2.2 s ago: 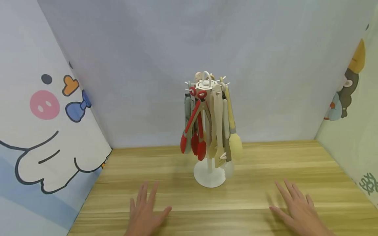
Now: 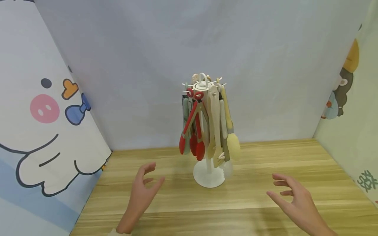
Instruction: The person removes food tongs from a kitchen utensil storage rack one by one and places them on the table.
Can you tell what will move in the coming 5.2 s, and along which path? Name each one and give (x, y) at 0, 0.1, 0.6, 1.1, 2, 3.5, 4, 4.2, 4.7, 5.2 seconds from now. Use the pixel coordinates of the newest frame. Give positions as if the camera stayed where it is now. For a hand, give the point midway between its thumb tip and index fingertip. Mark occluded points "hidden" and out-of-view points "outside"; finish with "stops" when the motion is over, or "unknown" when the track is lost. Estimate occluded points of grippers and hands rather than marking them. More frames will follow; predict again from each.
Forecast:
left hand: (160, 167) (160, 165) (159, 158) (161, 149) (165, 134) (174, 101) (181, 91) (183, 87) (190, 80) (203, 80)
right hand: (262, 180) (262, 180) (259, 175) (257, 168) (252, 160) (237, 146) (230, 139) (227, 136) (222, 130) (217, 125)

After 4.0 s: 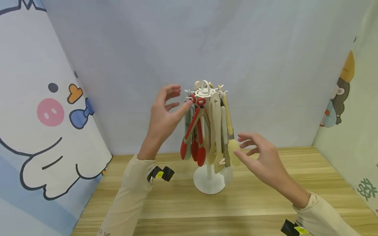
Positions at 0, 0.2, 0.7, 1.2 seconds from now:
left hand: (184, 96) (186, 93) (193, 86) (205, 86)
right hand: (231, 143) (228, 141) (223, 135) (218, 130)

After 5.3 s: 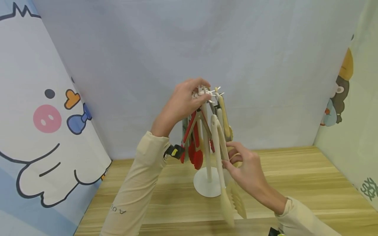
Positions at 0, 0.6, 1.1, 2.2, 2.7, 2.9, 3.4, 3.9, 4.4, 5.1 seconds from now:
beige plastic tongs: (223, 165) (234, 162) (241, 161) (246, 163) (245, 165) (244, 167) (242, 174) (242, 181) (241, 183) (240, 184)
right hand: (219, 152) (230, 149) (236, 147) (241, 148) (241, 151) (240, 152) (238, 158) (235, 163) (233, 165) (236, 169)

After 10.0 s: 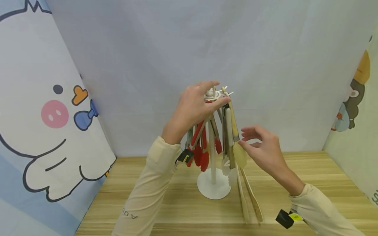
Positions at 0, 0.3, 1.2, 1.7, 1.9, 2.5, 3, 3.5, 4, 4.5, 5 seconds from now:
steel tongs with white tips: (230, 145) (230, 145) (228, 145) (222, 155) (222, 155) (221, 155) (221, 148) (222, 149) (227, 149) (232, 149) (236, 149)
left hand: (220, 93) (220, 93) (220, 95) (216, 101) (215, 101) (215, 101) (219, 97) stops
right hand: (235, 135) (230, 135) (225, 137) (217, 145) (216, 147) (217, 152) (218, 147) (218, 149) (223, 149) (227, 148) (231, 148)

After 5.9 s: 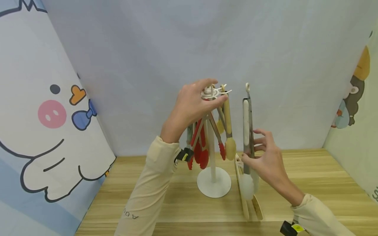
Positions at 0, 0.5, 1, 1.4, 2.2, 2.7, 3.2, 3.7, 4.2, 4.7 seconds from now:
steel tongs with white tips: (249, 144) (254, 145) (260, 149) (262, 152) (265, 158) (266, 163) (266, 167) (266, 172) (265, 175) (265, 180)
right hand: (244, 142) (248, 142) (252, 143) (254, 145) (256, 149) (256, 151) (256, 155) (254, 159) (254, 162) (253, 168)

